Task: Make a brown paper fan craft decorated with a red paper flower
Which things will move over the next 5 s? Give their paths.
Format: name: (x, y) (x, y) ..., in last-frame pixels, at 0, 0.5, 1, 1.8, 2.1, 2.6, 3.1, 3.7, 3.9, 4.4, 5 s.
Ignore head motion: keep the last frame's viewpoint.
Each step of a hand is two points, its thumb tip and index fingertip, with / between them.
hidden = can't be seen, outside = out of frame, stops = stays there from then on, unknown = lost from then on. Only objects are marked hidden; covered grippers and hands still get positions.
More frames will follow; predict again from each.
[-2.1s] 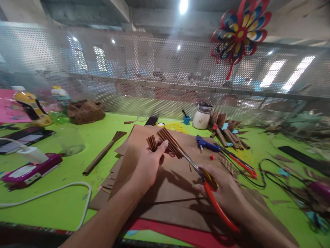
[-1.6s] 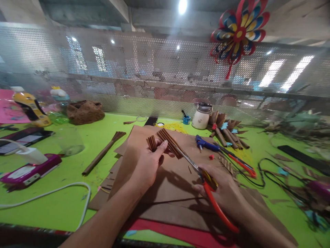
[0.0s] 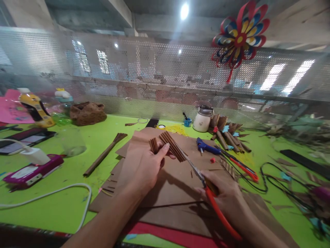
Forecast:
scissors with red and yellow handles: (203, 180) (204, 179) (204, 180) (206, 180) (207, 176) (204, 171) (213, 170) stops
pleated brown paper strip: (173, 147) (179, 151) (181, 152) (186, 158) (186, 158) (181, 157) (181, 160) (186, 158) (189, 160) (195, 163) (186, 169)
pleated brown paper strip: (154, 145) (160, 149) (161, 149) (166, 153) (165, 153) (163, 151) (166, 153) (167, 157) (170, 160) (172, 170) (177, 170)
left hand: (171, 145)/(171, 148) (177, 150)/(178, 156) (179, 150)/(179, 158) (182, 155)/(183, 164) (181, 155)/(184, 163) (179, 153)/(176, 159) (182, 157)/(179, 164) (179, 156)/(181, 153) (175, 154)/(181, 150) (178, 156)/(184, 155) (181, 158)/(193, 159)
right hand: (198, 189)/(198, 178) (198, 186)/(199, 176) (198, 188)/(198, 176) (199, 187)/(197, 173) (201, 183)/(200, 171) (206, 177)/(205, 170) (193, 174)/(190, 167) (188, 164)/(187, 165) (192, 164)/(191, 164) (195, 167)/(192, 162) (190, 176)/(183, 165)

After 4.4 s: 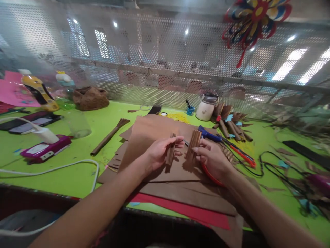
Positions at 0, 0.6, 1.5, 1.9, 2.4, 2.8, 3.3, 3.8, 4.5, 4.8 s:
pleated brown paper strip: (193, 146) (184, 151) (192, 154) (194, 152) stops
pleated brown paper strip: (171, 152) (176, 152) (183, 158) (183, 153) stops
left hand: (177, 140)/(184, 140) (180, 141)/(192, 143) (186, 146)/(192, 149) (186, 147)/(185, 150) (185, 146)/(185, 148) (183, 146)/(181, 146) (182, 143)/(177, 147) (186, 149)/(184, 150) stops
right hand: (193, 149)/(191, 146) (187, 157)/(182, 148) (185, 152)/(185, 162) (185, 151)/(184, 158) (185, 152)/(189, 161) stops

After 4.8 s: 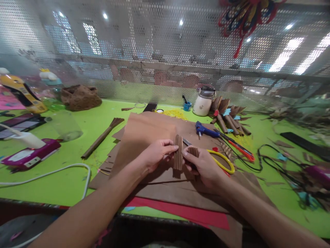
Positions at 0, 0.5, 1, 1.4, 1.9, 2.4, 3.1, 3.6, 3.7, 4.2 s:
pleated brown paper strip: (192, 152) (192, 152) (191, 153) (195, 149) (197, 148) (198, 149) (203, 147) stops
pleated brown paper strip: (178, 152) (177, 152) (177, 153) (176, 154) (178, 155) (173, 150) (178, 143) stops
left hand: (181, 148)/(179, 151) (182, 148)/(180, 150) (182, 150)/(181, 151) (181, 150)/(181, 151) (182, 148)/(182, 148) (174, 139)/(172, 144) (178, 143)/(181, 142) (173, 137)/(177, 136) stops
right hand: (182, 151)/(186, 160) (182, 151)/(184, 161) (180, 155)/(184, 162) (184, 149)/(188, 156) (185, 150)/(189, 155) (185, 151)/(189, 157) (189, 145)/(193, 151) (187, 147)/(192, 154) (187, 147)/(191, 154) (188, 145)/(190, 154)

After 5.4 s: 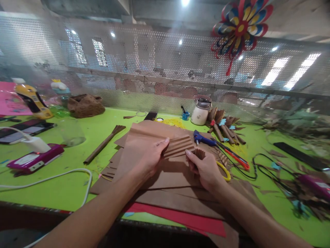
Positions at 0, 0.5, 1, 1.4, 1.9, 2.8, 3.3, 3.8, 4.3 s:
scissors with red and yellow handles: (218, 164) (218, 164) (218, 164) (218, 164) (218, 164) (218, 164) (197, 162) (190, 160) (178, 159)
pleated brown paper strip: (200, 155) (200, 155) (196, 156) (201, 150) (203, 148) hidden hidden hidden hidden
pleated brown paper strip: (178, 147) (184, 152) (189, 182) (182, 153) (181, 151) (174, 146) (168, 140) (158, 131) (158, 129)
left hand: (170, 140)/(175, 144) (176, 152)/(173, 157) (185, 162)/(180, 165) (174, 145)/(169, 152) (182, 162)/(183, 162) (174, 148)/(179, 147) (166, 142)/(170, 140) (155, 132)/(159, 129) (157, 132)/(161, 129)
right hand: (187, 151)/(190, 160) (194, 148)/(198, 154) (186, 163)/(190, 167) (190, 153)/(191, 156) (190, 151)/(193, 154) (198, 151)/(200, 153) (210, 173)/(203, 164) unknown

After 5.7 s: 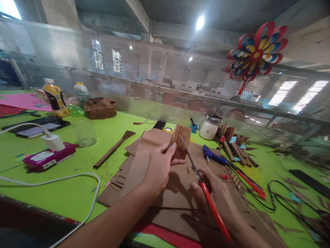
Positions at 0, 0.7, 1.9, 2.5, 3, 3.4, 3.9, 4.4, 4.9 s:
pleated brown paper strip: (180, 142) (180, 143) (186, 149) (187, 151) (187, 152) (186, 156) (182, 159) (182, 161) (185, 166)
left hand: (179, 145)/(183, 142) (177, 144)/(182, 142) (187, 152)/(187, 154) (189, 155)/(186, 155) (190, 154)/(189, 155) (187, 148)/(191, 157) (180, 146)/(180, 152) (181, 147)/(180, 154) (186, 152)/(184, 159)
right hand: (192, 185)/(195, 175) (194, 186)/(196, 179) (198, 184)/(198, 178) (199, 184)/(197, 176) (199, 184)/(198, 179) (198, 188)/(199, 185) (196, 192)/(196, 188) (197, 193)/(196, 185) (199, 190)/(197, 186)

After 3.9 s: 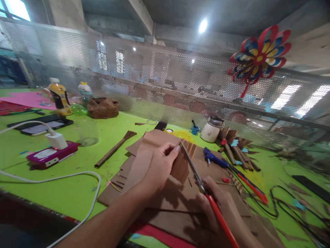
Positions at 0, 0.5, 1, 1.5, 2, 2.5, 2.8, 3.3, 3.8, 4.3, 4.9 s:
scissors with red and yellow handles: (204, 191) (204, 190) (206, 189) (205, 188) (207, 184) (204, 175) (210, 183) stops
pleated brown paper strip: hidden hidden hidden hidden hidden hidden hidden (209, 168) (204, 175) (195, 167) (195, 167)
pleated brown paper strip: (183, 161) (183, 163) (186, 168) (187, 169) (186, 168) (185, 169) (181, 166) (180, 173) (184, 163) (180, 161) (179, 160)
left hand: (181, 148)/(181, 153) (183, 149)/(181, 156) (187, 154)/(185, 161) (188, 153)/(186, 161) (188, 155)/(186, 162) (187, 157)/(184, 154) (186, 159)/(187, 156) (184, 161)/(180, 157) (199, 170)/(194, 171) (197, 169)/(190, 171) (194, 167)/(188, 169)
right hand: (197, 195)/(197, 191) (197, 195)/(196, 188) (199, 193)/(198, 189) (197, 191)/(197, 190) (199, 183)/(199, 186) (204, 178)/(207, 178) (211, 172)/(211, 175) (206, 156)/(202, 164) (209, 157)/(197, 159) (200, 169)/(195, 168) (200, 170)/(198, 172)

